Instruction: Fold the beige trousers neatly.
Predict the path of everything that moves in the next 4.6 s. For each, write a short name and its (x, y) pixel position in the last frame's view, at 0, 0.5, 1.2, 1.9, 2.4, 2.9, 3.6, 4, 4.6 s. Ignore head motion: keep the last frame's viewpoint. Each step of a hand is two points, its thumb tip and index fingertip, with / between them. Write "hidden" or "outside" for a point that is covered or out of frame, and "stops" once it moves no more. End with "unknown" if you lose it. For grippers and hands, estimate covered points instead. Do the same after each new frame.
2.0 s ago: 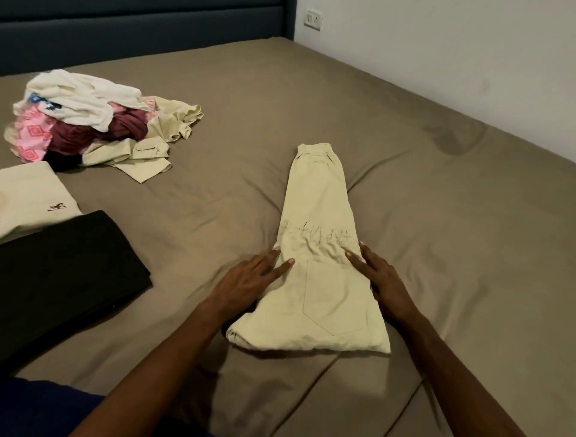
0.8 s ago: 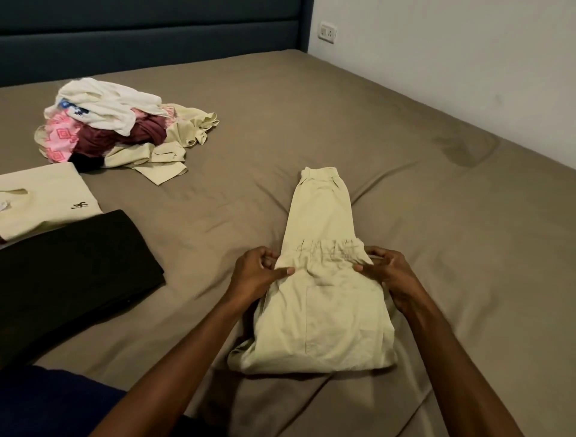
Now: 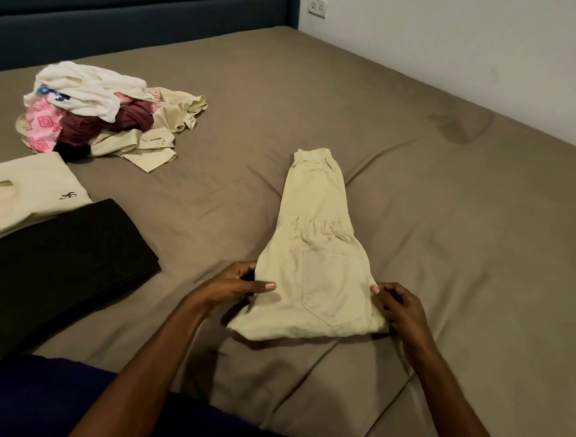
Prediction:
beige trousers: (313, 259) (314, 279) (312, 282) (313, 272) (313, 270) (319, 231) (312, 262) (308, 273) (304, 278)
left hand: (277, 283)/(278, 272) (272, 355)/(275, 316) (285, 277)/(274, 272) (262, 266)/(264, 259) (282, 268)/(296, 249) (298, 239)/(296, 240) (271, 264)/(275, 272) (259, 275)/(269, 291) (298, 275)/(286, 247)
right hand: (375, 288)/(372, 292) (372, 343)/(390, 356) (349, 273)/(350, 274) (365, 262)/(362, 262) (342, 267)/(334, 248) (344, 252)/(338, 253) (345, 279)/(342, 269) (350, 278)/(342, 280) (311, 256)/(311, 232)

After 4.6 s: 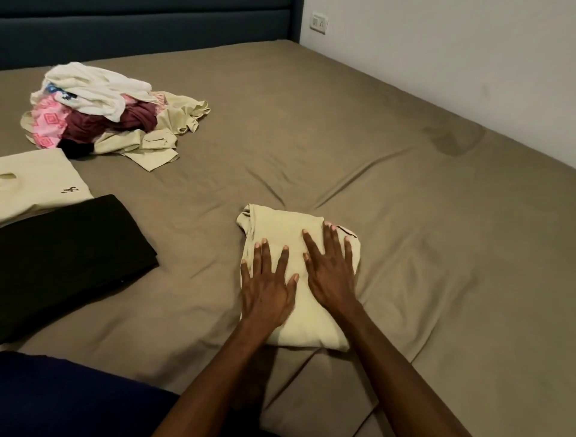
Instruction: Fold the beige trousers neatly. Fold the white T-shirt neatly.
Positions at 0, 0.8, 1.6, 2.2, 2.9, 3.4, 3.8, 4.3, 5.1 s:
beige trousers: (300, 277) (299, 277) (260, 268) (56, 241) (63, 247) (57, 249) stops
white sleeveless T-shirt: (94, 88) (94, 88) (94, 88) (94, 88) (94, 88) (94, 88) (94, 88) (80, 83) (212, 168)
left hand: (294, 273)/(282, 245) (285, 293)/(247, 292) (211, 258)/(178, 262) outside (40, 233)/(6, 224) (46, 232)/(17, 231) (94, 165)/(79, 160) (90, 162)/(79, 156) (184, 89)/(176, 97)
right hand: (307, 255)/(308, 231) (299, 239)/(304, 223) (298, 229)/(292, 225) (134, 205)/(129, 203) (67, 221)/(74, 193) (80, 212)/(87, 195) (105, 127)/(101, 103) (121, 123)/(121, 123) (257, 148)/(227, 135)

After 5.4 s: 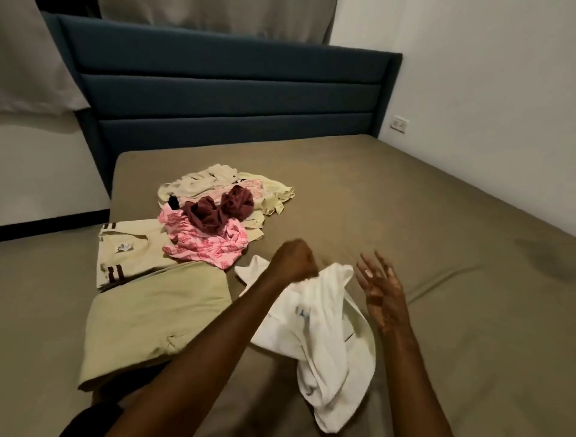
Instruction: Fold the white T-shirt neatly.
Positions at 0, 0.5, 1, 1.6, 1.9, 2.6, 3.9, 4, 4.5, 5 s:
white sleeveless T-shirt: (320, 329) (305, 319) (307, 323) (353, 254) (354, 278) (346, 287) (360, 333) stops
left hand: (315, 276)/(310, 273) (308, 357)/(298, 324) (255, 313)/(252, 310) (286, 176)/(291, 175) (278, 288)/(280, 263) (293, 286)/(270, 297) (272, 389)/(265, 339) (264, 399)/(262, 342) (269, 349)/(259, 378) (249, 346)/(251, 336)
right hand: (363, 265)/(374, 254) (341, 348)/(340, 319) (343, 306)/(331, 304) (418, 192)/(420, 191) (364, 325)/(373, 337) (355, 383)/(365, 388) outside outside outside outside

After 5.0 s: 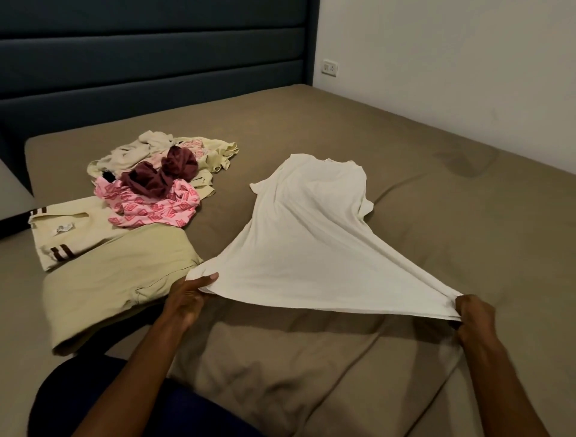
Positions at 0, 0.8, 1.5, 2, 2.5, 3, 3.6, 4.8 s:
white sleeveless T-shirt: (312, 243) (314, 249) (320, 240) (342, 78) (380, 67) (336, 273) (337, 288) (338, 280)
left hand: (218, 277)/(219, 270) (203, 287)/(201, 292) (210, 271)/(222, 263) (214, 30)/(216, 16) (195, 86)/(197, 74) (193, 356)/(195, 337) (200, 380)/(203, 405) (269, 276)/(242, 270)
right hand: (455, 309)/(450, 303) (468, 315)/(475, 316) (467, 288)/(447, 275) (486, 33)/(481, 31) (571, 80)/(541, 72) (502, 323)/(491, 318) (502, 363)/(499, 362) (439, 279)/(454, 279)

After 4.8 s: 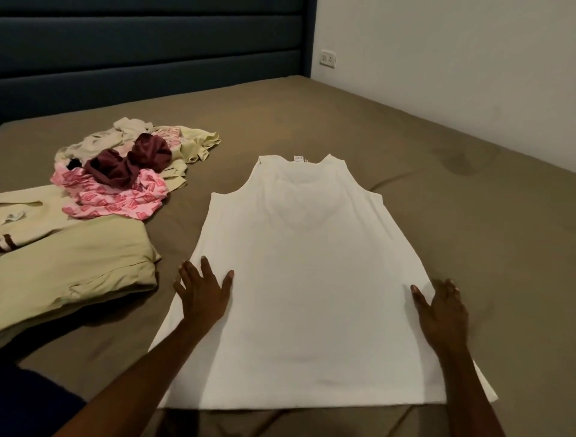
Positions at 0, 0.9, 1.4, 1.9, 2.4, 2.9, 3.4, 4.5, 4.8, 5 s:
white sleeveless T-shirt: (308, 284) (299, 278) (298, 266) (303, 257) (301, 254) (310, 270) stops
left hand: (229, 276)/(201, 268) (209, 193)/(207, 204) (224, 193)/(214, 185) (275, 173)/(265, 165) (268, 159)/(263, 159) (256, 204)/(254, 187) (222, 237)/(209, 225) (202, 359)/(187, 296) (211, 349)/(189, 294) (193, 331)/(160, 296)
right hand: (416, 287)/(436, 287) (386, 200)/(389, 206) (367, 189)/(377, 186) (317, 172)/(328, 166) (317, 168)/(328, 159) (315, 167)/(331, 158) (254, 189)/(271, 187) (392, 317)/(431, 311) (335, 308)/(381, 300) (326, 319)/(365, 306)

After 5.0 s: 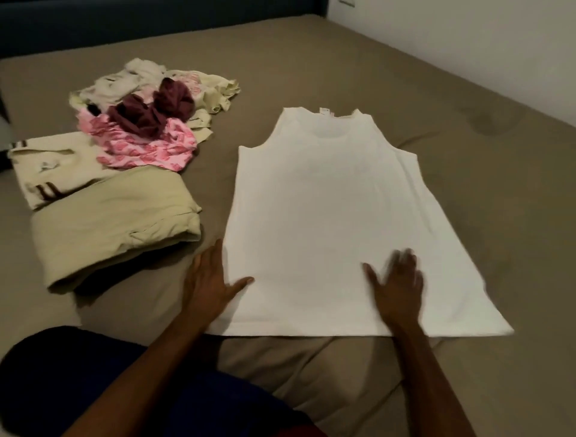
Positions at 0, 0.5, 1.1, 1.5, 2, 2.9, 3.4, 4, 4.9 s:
white sleeveless T-shirt: (333, 225) (351, 229) (346, 223) (354, 226) (367, 226) (379, 220) (379, 230) (381, 233) (366, 218)
left hand: (253, 274)/(215, 243) (214, 270)/(213, 275) (236, 266)/(227, 275) (243, 252)/(236, 276) (348, 278)/(347, 276) (329, 288)/(306, 281) (327, 349)/(323, 345) (331, 319)/(301, 312) (317, 204)/(303, 190)
right hand: (370, 268)/(403, 258) (256, 213)/(274, 198) (248, 160)/(251, 158) (274, 146)/(272, 149) (336, 165)/(333, 165) (329, 199)/(332, 191) (354, 266)/(359, 258) (342, 285)/(340, 275) (335, 163)/(340, 166)

